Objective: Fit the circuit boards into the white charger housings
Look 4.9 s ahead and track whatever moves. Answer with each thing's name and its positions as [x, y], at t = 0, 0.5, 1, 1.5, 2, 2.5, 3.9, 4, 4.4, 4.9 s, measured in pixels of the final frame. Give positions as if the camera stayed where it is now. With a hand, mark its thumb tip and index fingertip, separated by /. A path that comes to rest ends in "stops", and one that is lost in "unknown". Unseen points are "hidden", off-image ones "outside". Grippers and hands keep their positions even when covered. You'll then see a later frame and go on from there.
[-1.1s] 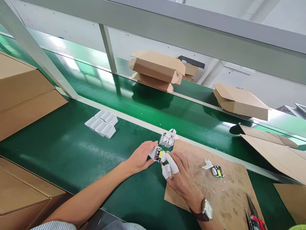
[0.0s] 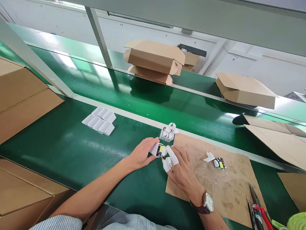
white charger housing: [155, 149] [159, 153] [163, 152] [165, 152] [161, 151] [162, 152] [151, 134] [151, 131] [159, 134] [159, 134]
circuit board with white plug: [161, 151] [160, 153] [161, 152] [163, 152] [159, 152] [160, 151] [150, 132] [151, 129] [160, 131] [160, 131]
white charger housing: [109, 129] [109, 129] [109, 129] [109, 129] [109, 129] [109, 129] [109, 129] [109, 129] [109, 129] [117, 130]
left hand: [157, 154]/[159, 139] [156, 158]/[161, 140] [159, 161]/[155, 134] [161, 164]/[161, 143] [156, 153]/[160, 151] [157, 157]/[157, 140] [151, 137]/[146, 121] [151, 135]/[148, 118] [152, 139]/[151, 122] [118, 133]/[117, 136]
right hand: [170, 161]/[166, 145] [164, 162]/[162, 148] [165, 158]/[159, 151] [165, 160]/[159, 153] [163, 159]/[159, 150] [165, 157]/[161, 150] [175, 148]/[171, 143] [173, 148]/[170, 142] [171, 150]/[167, 143] [172, 151]/[166, 146]

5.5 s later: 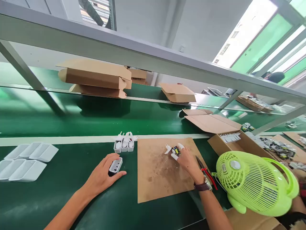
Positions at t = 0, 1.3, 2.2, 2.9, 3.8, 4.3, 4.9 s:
white charger housing: [116, 165] [123, 174] [116, 169] [116, 169] stops
circuit board with white plug: [175, 151] [150, 162] stops
left hand: [123, 169]/[119, 159] [127, 179]/[131, 162] [123, 170]/[123, 157] [124, 171]/[124, 160] [141, 198]/[145, 187] [141, 199]/[145, 187] [138, 198]/[144, 186]
right hand: [173, 153]/[174, 145] [155, 171]/[155, 148] [156, 166]/[154, 147] [155, 167]/[155, 148] [161, 153]/[162, 141] [184, 156]/[182, 156] [209, 188]/[208, 191]

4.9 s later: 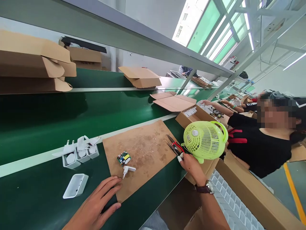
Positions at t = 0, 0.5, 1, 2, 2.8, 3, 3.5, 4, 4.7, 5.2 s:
white charger housing: [76, 186] [76, 186] [76, 186] [77, 185] [87, 182] [90, 183] [88, 184] [89, 185] [97, 181] [99, 180]
circuit board with white plug: [124, 158] [124, 158] [124, 158] hidden [101, 176] [95, 177] [88, 181] [88, 181] [90, 183] [91, 184]
left hand: [118, 201]/[123, 185] [118, 201]/[123, 187] [118, 202]/[123, 188] [78, 192]/[72, 173] [87, 198]/[86, 171] [90, 194]/[85, 171] [85, 187]/[83, 168] [87, 187]/[84, 169] [91, 191]/[93, 172] [97, 199]/[75, 168]
right hand: [181, 157]/[180, 160] [177, 150]/[173, 143] [175, 145]/[170, 141] unknown

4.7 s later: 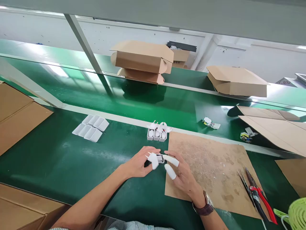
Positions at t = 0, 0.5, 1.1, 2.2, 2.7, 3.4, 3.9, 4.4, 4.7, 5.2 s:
circuit board with white plug: [207, 121] [207, 121] [207, 121] [195, 124] [221, 156] stops
circuit board with white plug: [245, 136] [245, 136] [245, 136] [245, 136] [245, 136] [208, 150] [209, 156] stops
left hand: [154, 164]/[161, 152] [157, 174]/[153, 141] [157, 171]/[158, 154] [150, 160]/[151, 142] [152, 160]/[152, 142] [150, 160]/[154, 145] [150, 161]/[154, 153] [151, 161]/[154, 153] [151, 168]/[151, 146] [157, 171]/[155, 152]
right hand: [166, 165]/[161, 155] [163, 166]/[156, 162] [160, 167]/[154, 161] [194, 127]/[194, 123] [212, 137]/[214, 135] [197, 159]/[192, 149] [158, 166]/[153, 159] [158, 166]/[154, 158] [160, 168]/[154, 162] [162, 157]/[155, 155]

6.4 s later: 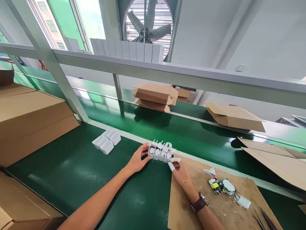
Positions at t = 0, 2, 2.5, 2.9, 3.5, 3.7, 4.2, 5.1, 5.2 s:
white charger housing: [108, 148] [152, 174] [152, 173] [152, 174] [152, 172] [151, 173] [155, 182] stops
circuit board with white plug: [228, 187] [232, 190] [179, 182] [168, 186] [168, 182] [172, 176] [173, 175] [165, 184] [165, 184]
left hand: [150, 156]/[148, 143] [154, 182]/[157, 170] [154, 181]/[158, 165] [155, 185]/[158, 166] [153, 180]/[157, 160] [157, 182]/[155, 159] [155, 194]/[161, 173] [155, 182]/[164, 169] [155, 183]/[165, 169]
right hand: [169, 162]/[170, 161] [237, 190]/[241, 193] [179, 184]/[174, 180] [170, 197]/[169, 174] [176, 191]/[171, 177] [178, 186]/[175, 172] [178, 186]/[181, 170] [172, 195]/[169, 176] [172, 194]/[169, 176]

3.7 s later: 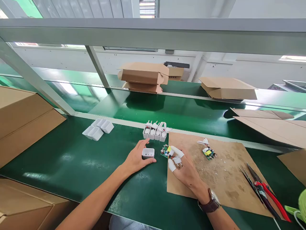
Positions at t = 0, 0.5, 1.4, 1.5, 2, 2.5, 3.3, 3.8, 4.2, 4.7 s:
white charger housing: [148, 153] [153, 159] [154, 158] [154, 158] [155, 158] [157, 160] [156, 154] stops
circuit board with white plug: [167, 151] [168, 150] [161, 158] [161, 158] [161, 157] [160, 159] [154, 150] [159, 153] [154, 151] [154, 152]
left hand: [154, 159]/[150, 139] [153, 168]/[157, 150] [152, 159]/[159, 146] [152, 160]/[159, 146] [153, 161]/[159, 148] [158, 167]/[162, 149] [153, 155]/[150, 136] [158, 164]/[152, 140] [153, 153]/[155, 148] [153, 153]/[154, 148]
right hand: [173, 158]/[169, 147] [173, 158]/[174, 144] [168, 167]/[163, 151] [168, 166]/[163, 151] [167, 166]/[163, 151] [164, 168]/[162, 152] [161, 161]/[154, 153] [164, 162]/[156, 156] [162, 162]/[156, 151] [160, 160]/[155, 152]

